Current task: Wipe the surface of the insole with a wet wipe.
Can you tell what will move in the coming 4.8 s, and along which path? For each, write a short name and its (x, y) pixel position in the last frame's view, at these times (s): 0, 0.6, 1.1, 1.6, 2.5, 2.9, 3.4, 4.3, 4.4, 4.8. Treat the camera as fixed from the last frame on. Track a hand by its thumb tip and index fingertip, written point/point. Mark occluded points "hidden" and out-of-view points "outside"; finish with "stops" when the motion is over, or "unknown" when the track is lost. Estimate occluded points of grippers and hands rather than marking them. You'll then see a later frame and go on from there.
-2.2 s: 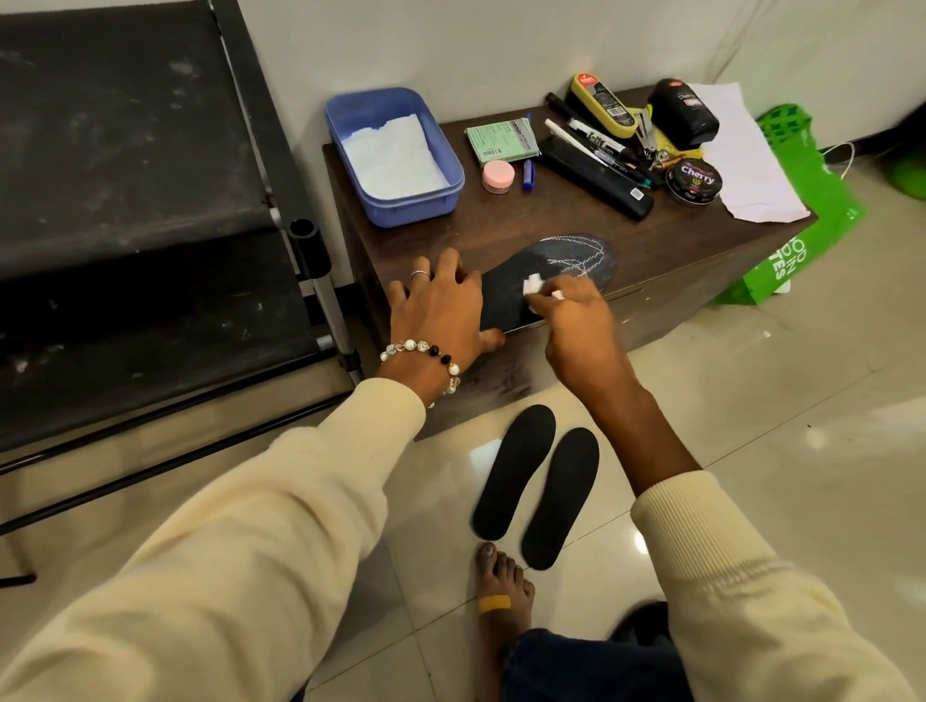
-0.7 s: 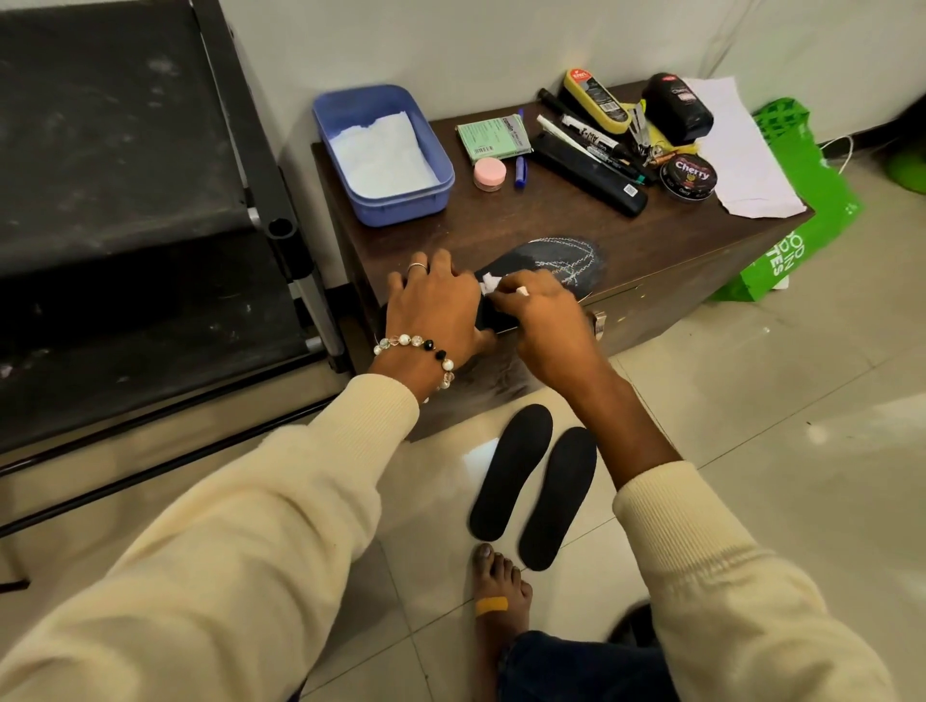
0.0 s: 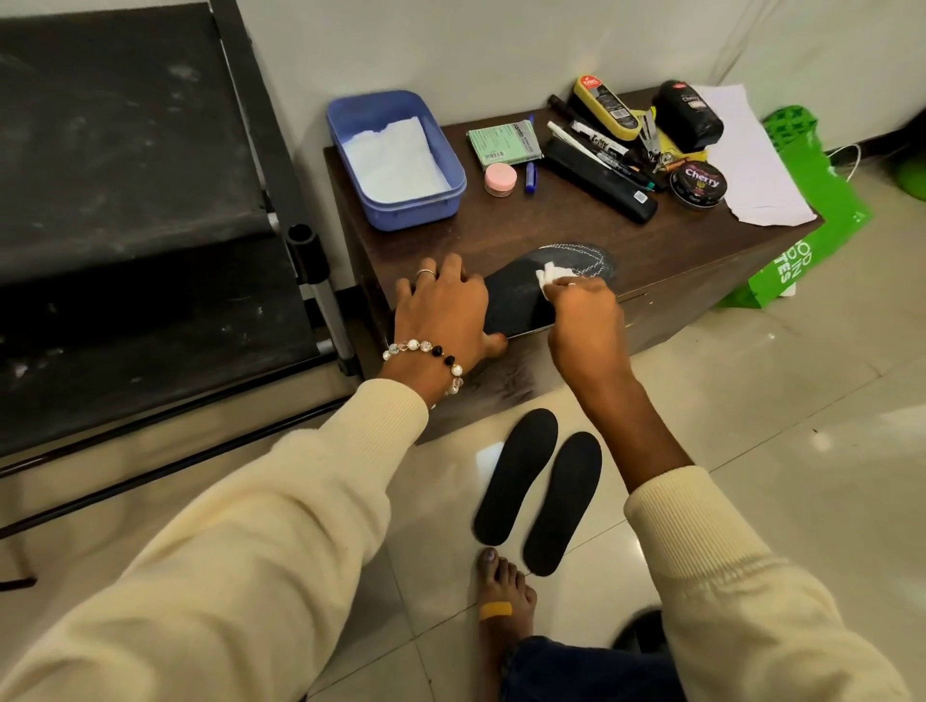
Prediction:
white wet wipe: (553, 276) (510, 268) (528, 250) (550, 251) (552, 247) (544, 247) (534, 251) (530, 282) (555, 277) (542, 289)
left hand: (505, 337)/(476, 287) (495, 330)/(479, 289) (503, 337)/(477, 289) (503, 337)/(476, 288) (504, 338)/(477, 290) (505, 338)/(478, 290) (504, 338)/(477, 286) (505, 337)/(476, 284) (505, 338)/(476, 284) (505, 339)/(489, 272)
right hand: (570, 309)/(553, 286) (510, 298)/(501, 264) (540, 306)/(524, 243) (552, 300)/(546, 246) (542, 295)/(543, 239) (533, 294)/(534, 235) (536, 296)/(523, 243) (557, 327)/(519, 277) (578, 317)/(549, 268) (585, 329)/(539, 279)

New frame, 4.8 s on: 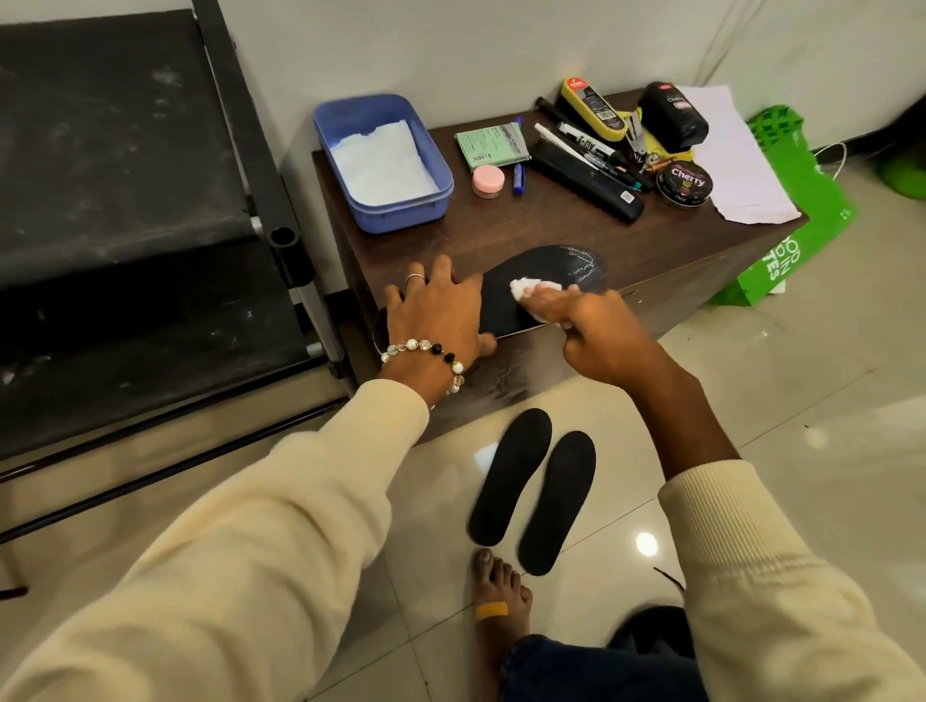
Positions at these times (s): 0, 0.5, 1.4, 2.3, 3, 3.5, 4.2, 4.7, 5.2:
white wet wipe: (530, 290) (563, 278) (585, 275) (564, 280) (588, 265) (561, 260) (555, 250) (531, 248) (582, 256)
left hand: (493, 339)/(477, 273) (511, 336)/(478, 282) (512, 335)/(478, 294) (512, 335)/(480, 295) (511, 335)/(479, 295) (508, 332)/(478, 291) (504, 331)/(479, 290) (502, 327)/(479, 289) (490, 349)/(477, 281)
right hand: (572, 328)/(526, 280) (580, 323)/(559, 266) (597, 319)/(578, 266) (585, 318)/(551, 271) (584, 307)/(581, 274) (556, 303)/(545, 272) (550, 288)/(548, 261) (529, 286)/(512, 241) (560, 298)/(568, 253)

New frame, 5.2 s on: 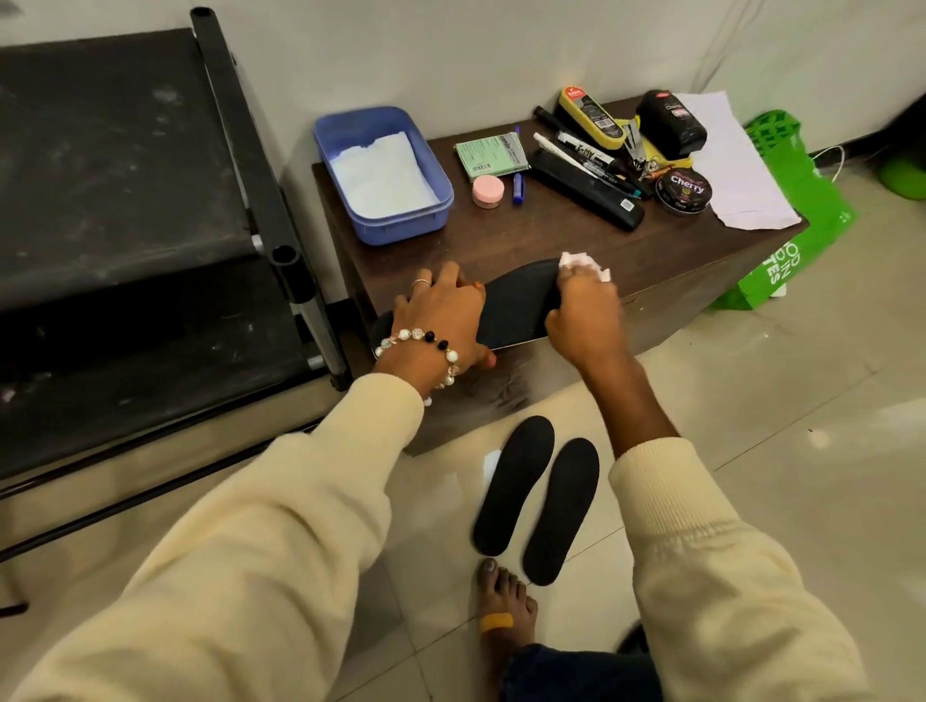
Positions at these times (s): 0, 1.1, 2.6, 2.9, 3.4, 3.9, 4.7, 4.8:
black insole: (495, 310) (505, 326) outside outside outside (43, 689) stops
white wet wipe: (583, 265) (577, 364) outside outside outside outside outside outside
left hand: (493, 360)/(478, 292) (510, 395)/(457, 322) outside outside outside outside outside outside
right hand: (562, 307)/(569, 262) (597, 356)/(584, 337) outside outside outside outside outside outside

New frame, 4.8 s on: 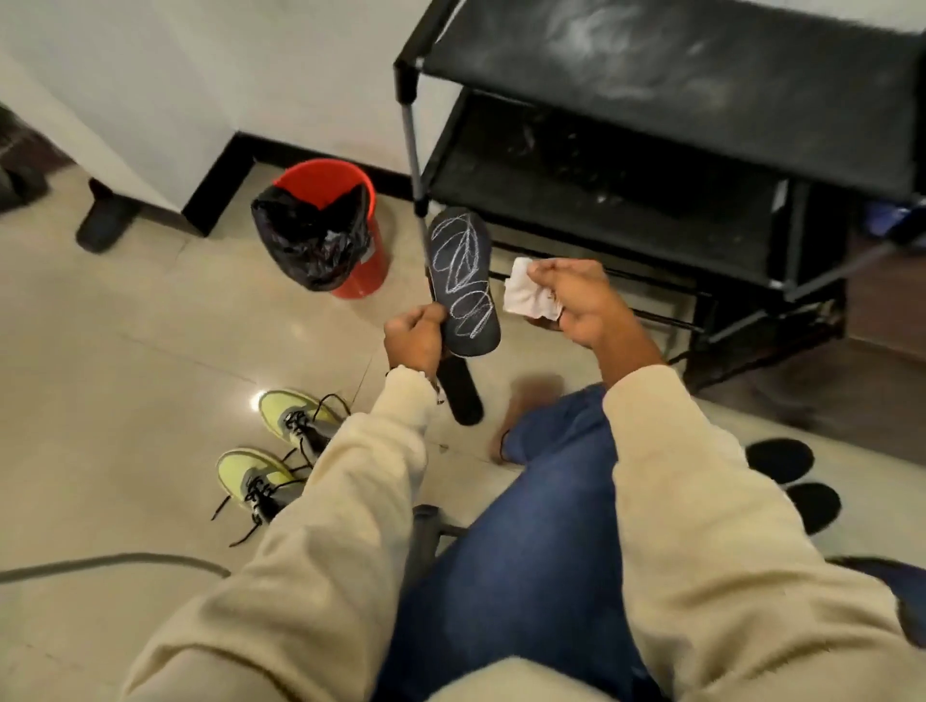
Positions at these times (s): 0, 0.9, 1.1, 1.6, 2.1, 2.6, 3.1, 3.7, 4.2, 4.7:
black insole with white scribbles: (463, 284) outside outside outside outside stops
white wet wipe: (528, 292) outside outside outside (896, 335) (882, 339) (899, 348) (876, 336) (889, 343) (884, 327)
left hand: (447, 312)/(454, 318) outside (905, 335)/(896, 342) (915, 336)/(917, 283) (872, 349)/(902, 282) (860, 348)/(901, 283) (854, 353)/(899, 281) (858, 346)/(907, 273) (866, 348)/(912, 269) (862, 337)/(915, 263)
right hand: (525, 274)/(529, 272) outside outside outside (904, 349)/(895, 341) (883, 373)/(874, 353) (918, 376)/(899, 357) (889, 378)/(868, 349) (905, 380)/(903, 346) (881, 373)/(882, 338)

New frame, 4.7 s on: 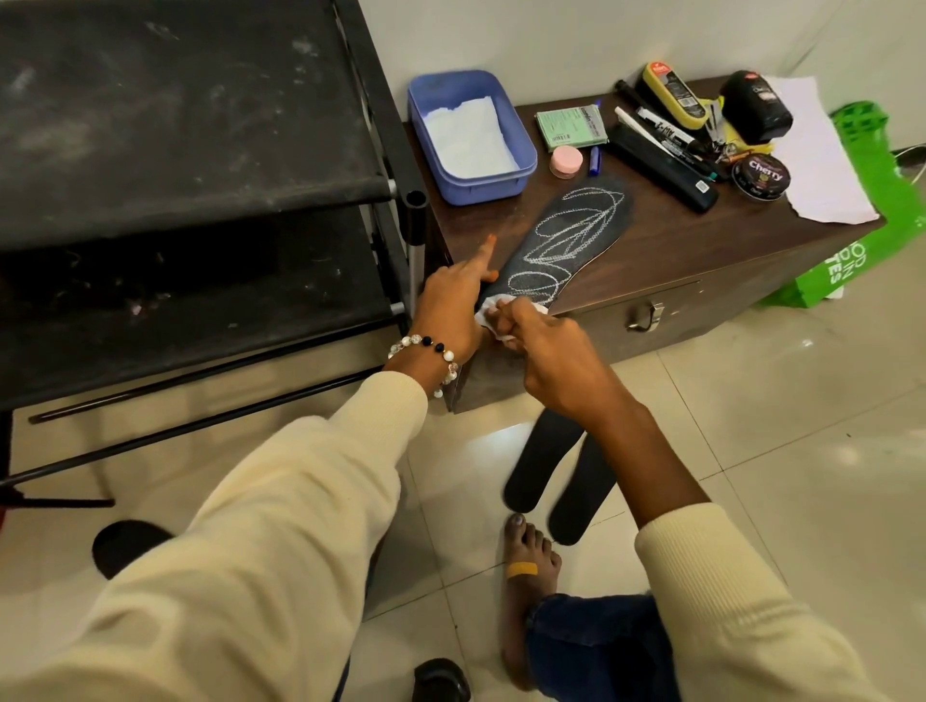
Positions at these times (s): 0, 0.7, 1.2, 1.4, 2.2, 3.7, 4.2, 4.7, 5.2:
white wet wipe: (499, 311) (494, 320) (492, 301) (488, 305) (534, 307) (509, 294) (502, 295) (515, 292) (530, 291)
left hand: (497, 323)/(489, 227) (492, 305)/(471, 218) (504, 307)/(468, 219) (494, 303)/(466, 217) (513, 318)/(501, 267) (514, 320)/(502, 270) (511, 320)/(487, 265) (515, 319)/(480, 249) (515, 323)/(483, 245)
right hand: (527, 360)/(503, 324) (523, 347)/(503, 315) (509, 325)/(503, 303) (512, 337)/(496, 309) (558, 326)/(543, 289) (525, 327)/(508, 284) (523, 323)/(499, 280) (539, 314)/(514, 271) (554, 324)/(528, 271)

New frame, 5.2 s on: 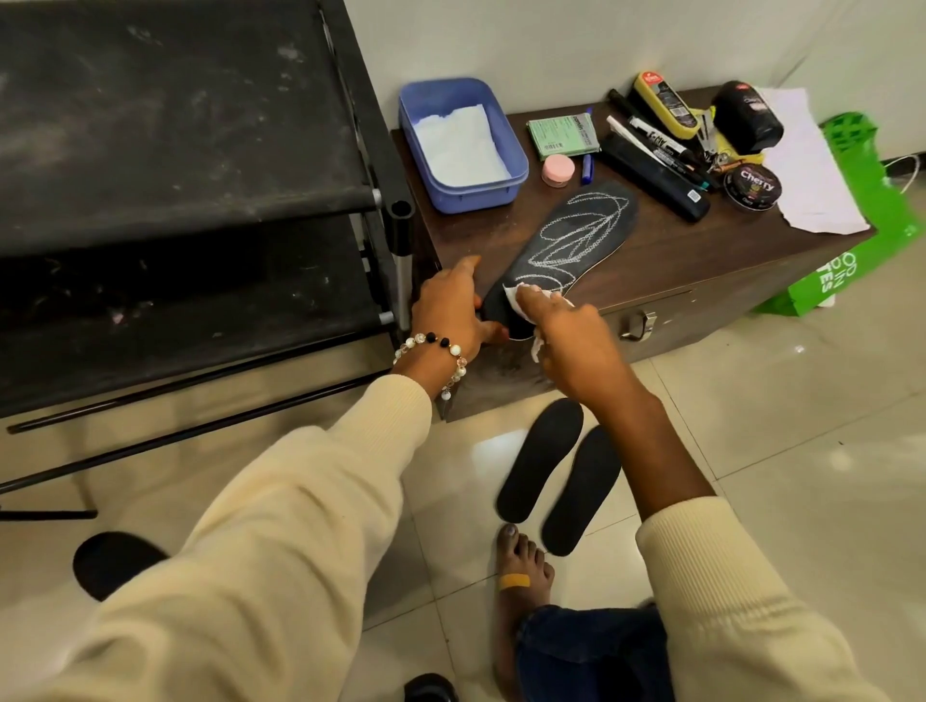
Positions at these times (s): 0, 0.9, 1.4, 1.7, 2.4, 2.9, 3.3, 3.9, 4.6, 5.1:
white wet wipe: (521, 301) (523, 305) (523, 300) (519, 293) (507, 283) (493, 275) (513, 267) (497, 274) (524, 279) (539, 291)
left hand: (507, 332)/(474, 254) (513, 330)/(500, 286) (533, 328)/(496, 298) (516, 331)/(498, 297) (497, 318)/(481, 270) (492, 314)/(456, 229) (509, 325)/(459, 236) (491, 314)/(462, 235) (500, 321)/(493, 288) (522, 329)/(501, 275)
right hand: (545, 334)/(519, 281) (545, 337)/(519, 287) (544, 335)/(517, 282) (540, 333)/(518, 283) (523, 316)/(506, 268) (514, 312)/(495, 257) (528, 320)/(517, 252) (521, 310)/(506, 256) (542, 318)/(534, 269) (545, 331)/(540, 278)

